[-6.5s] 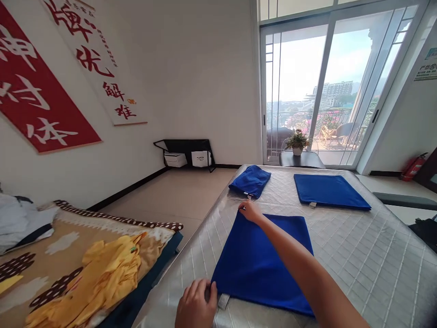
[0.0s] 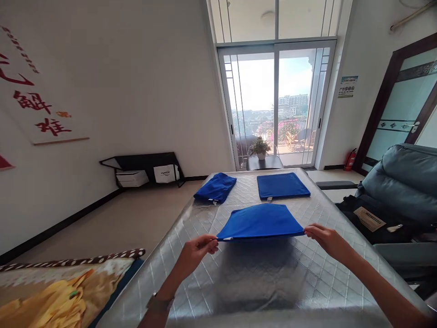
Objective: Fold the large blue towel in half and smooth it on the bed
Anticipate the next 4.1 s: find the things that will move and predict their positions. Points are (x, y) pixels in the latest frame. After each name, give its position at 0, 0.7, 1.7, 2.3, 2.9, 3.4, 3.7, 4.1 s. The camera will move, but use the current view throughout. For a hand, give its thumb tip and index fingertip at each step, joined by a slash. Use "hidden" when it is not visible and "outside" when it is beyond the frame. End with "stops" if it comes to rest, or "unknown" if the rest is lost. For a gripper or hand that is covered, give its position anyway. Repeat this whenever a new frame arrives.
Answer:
blue square towel: (261, 223) (262, 239) stops
left hand: (217, 242)/(218, 243) (222, 269)/(222, 272) (242, 275)/(244, 280) (301, 255)/(296, 237) (269, 266)/(261, 245) (239, 273)/(228, 252) (239, 272)/(227, 254) (255, 255)/(244, 239)
right hand: (312, 236)/(303, 235) (311, 268)/(301, 268) (288, 254)/(286, 240) (293, 259)/(288, 240) unknown

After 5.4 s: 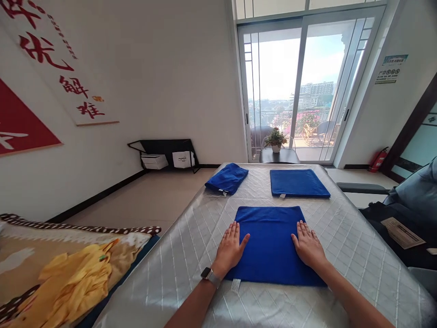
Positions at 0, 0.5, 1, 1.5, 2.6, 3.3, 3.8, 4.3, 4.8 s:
left hand: (248, 238)/(239, 224) (247, 238)/(239, 225) (249, 234)/(244, 221) (308, 223)/(302, 212) (255, 213)/(248, 206) (256, 211)/(250, 204) (306, 218)/(304, 211) (294, 219)/(288, 210) (261, 216)/(254, 207)
right hand: (293, 236)/(298, 225) (290, 217)/(294, 209) (291, 218)/(295, 209) (296, 223)/(294, 211) unknown

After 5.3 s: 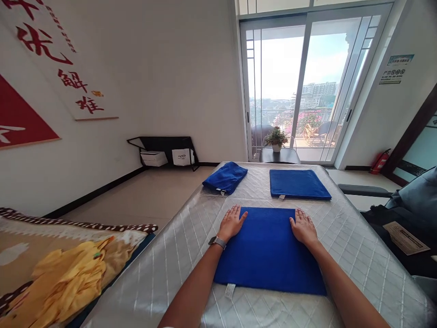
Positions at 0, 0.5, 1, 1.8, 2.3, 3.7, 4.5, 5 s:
left hand: (247, 215)/(241, 206) (232, 207)/(236, 205) (239, 213)/(241, 209) (244, 214)/(242, 211) (311, 218)/(308, 210) (289, 218)/(280, 209) (253, 212)/(245, 205) unknown
right hand: (292, 219)/(297, 210) (292, 219)/(297, 210) (295, 219)/(300, 210) (293, 220)/(297, 211) (297, 226)/(296, 213) (293, 220)/(297, 211) (293, 220)/(297, 211) unknown

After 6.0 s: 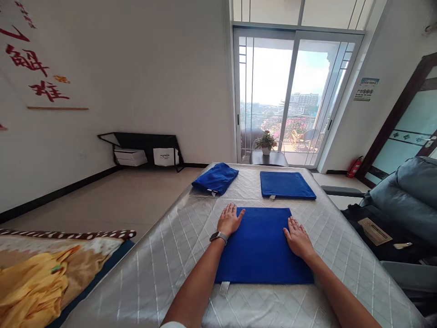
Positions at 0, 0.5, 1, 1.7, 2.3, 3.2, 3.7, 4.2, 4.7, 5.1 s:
left hand: (244, 211)/(236, 204) (271, 215)/(266, 207) (288, 240)/(281, 224) (240, 247)/(231, 231) (241, 249)/(231, 231) (300, 271)/(295, 246) (238, 266)/(232, 243) (235, 268)/(228, 243) (241, 255)/(234, 235) (297, 236)/(291, 221)
right hand: (285, 230)/(289, 220) (285, 230)/(289, 219) (285, 231)/(289, 219) (285, 230)/(290, 219) (290, 256)/(293, 240) (293, 264)/(295, 246) (292, 262)/(296, 245) (294, 260)/(295, 245) (284, 230)/(289, 219) (288, 234)/(288, 221)

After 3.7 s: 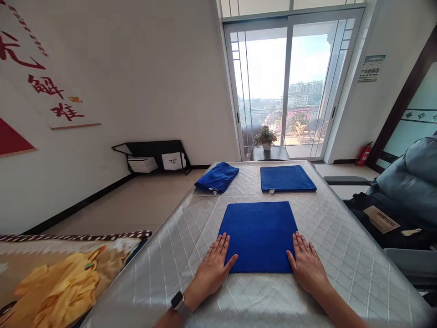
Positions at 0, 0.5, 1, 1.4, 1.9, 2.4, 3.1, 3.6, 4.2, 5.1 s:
left hand: (237, 258)/(231, 237) (234, 260)/(227, 237) (239, 248)/(233, 229) (294, 228)/(288, 214) (245, 216)/(237, 208) (238, 216)/(231, 208) (238, 215)/(233, 208) (290, 216)/(288, 207) (273, 213)/(270, 204) (239, 209)/(236, 203)
right hand: (289, 253)/(294, 236) (291, 251)/(293, 236) (282, 223)/(288, 212) (287, 226)/(287, 214) (284, 223)/(288, 212) (282, 220)/(287, 211) (281, 210)/(286, 202) (285, 214)/(285, 203) (282, 211)/(286, 202) (282, 210)/(286, 202)

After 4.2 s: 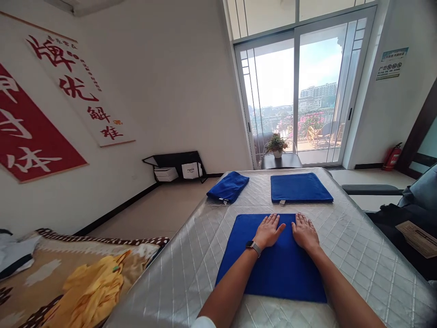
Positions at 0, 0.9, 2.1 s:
left hand: (283, 226)/(280, 217) (247, 221)/(245, 214) (247, 221)/(243, 214)

